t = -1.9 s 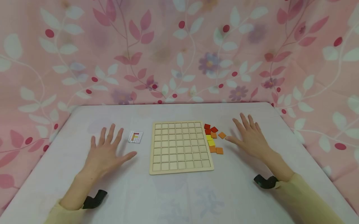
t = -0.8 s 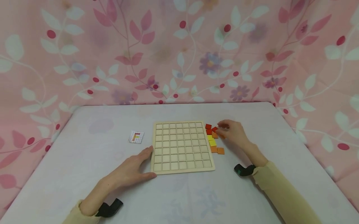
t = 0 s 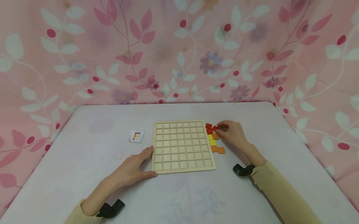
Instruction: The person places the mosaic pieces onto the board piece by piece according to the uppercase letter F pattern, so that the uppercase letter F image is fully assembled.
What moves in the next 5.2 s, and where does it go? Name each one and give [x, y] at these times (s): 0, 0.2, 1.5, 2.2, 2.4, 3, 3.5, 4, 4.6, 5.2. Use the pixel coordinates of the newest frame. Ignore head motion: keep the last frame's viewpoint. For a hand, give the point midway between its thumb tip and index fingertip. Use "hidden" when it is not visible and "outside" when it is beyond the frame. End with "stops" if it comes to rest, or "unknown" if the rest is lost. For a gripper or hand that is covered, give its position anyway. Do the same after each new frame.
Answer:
red square tile: [215, 128] [216, 128] [199, 121] [190, 125] [188, 128] stops
right hand: [216, 129] [216, 129] [200, 120] [190, 126] [188, 128] [187, 129] [187, 129] [187, 129] [203, 120] [212, 128]

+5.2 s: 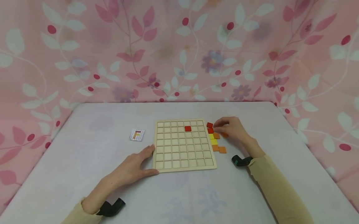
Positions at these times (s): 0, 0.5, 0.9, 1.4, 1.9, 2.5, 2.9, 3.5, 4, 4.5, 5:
red square tile: [210, 131] [210, 131] [211, 130] [210, 130] [210, 130] [210, 128] [206, 127] [191, 125] [183, 126] [181, 127] [181, 128]
right hand: [213, 128] [212, 130] [212, 130] [212, 130] [212, 130] [212, 129] [207, 127] [192, 125] [184, 125] [182, 127] [182, 128]

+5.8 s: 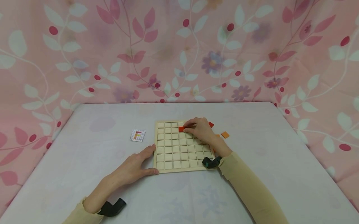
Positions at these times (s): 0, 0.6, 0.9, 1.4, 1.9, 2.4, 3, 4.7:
red square tile: [211, 124] [211, 124] [211, 124] [211, 124] [211, 124] [210, 125] [210, 124] [203, 121]
right hand: [182, 129] [182, 129] [182, 129] [198, 120] [213, 122] [212, 125] [212, 125] [204, 122]

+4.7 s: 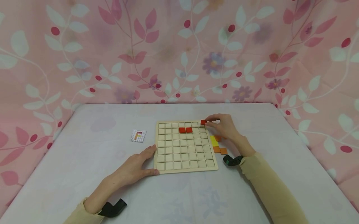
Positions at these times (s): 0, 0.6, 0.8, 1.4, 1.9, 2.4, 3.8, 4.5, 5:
red square tile: [204, 122] [186, 124] [182, 125] [175, 130] stops
right hand: [205, 122] [187, 124] [183, 125] [176, 129] [176, 130] [175, 129] [209, 124] [228, 131] [227, 135]

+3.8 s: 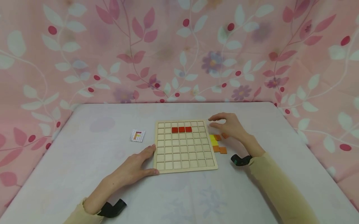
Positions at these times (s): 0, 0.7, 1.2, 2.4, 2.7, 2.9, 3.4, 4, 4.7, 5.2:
orange square tile: [225, 136] [225, 136] [225, 134] [224, 134] [224, 131] [220, 128] [203, 127] [182, 128] [175, 133] [175, 135]
right hand: [209, 123] [227, 130] [226, 134] [227, 135] [226, 131] [222, 129] [205, 127] [183, 128] [175, 134] [175, 135]

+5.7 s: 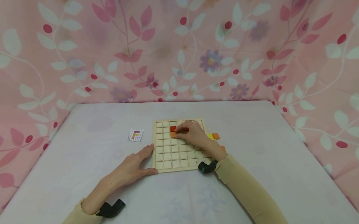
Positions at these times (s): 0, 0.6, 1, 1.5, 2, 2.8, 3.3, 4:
right hand: [173, 134] [173, 134] [180, 128] [208, 127] [220, 130] [217, 137] stops

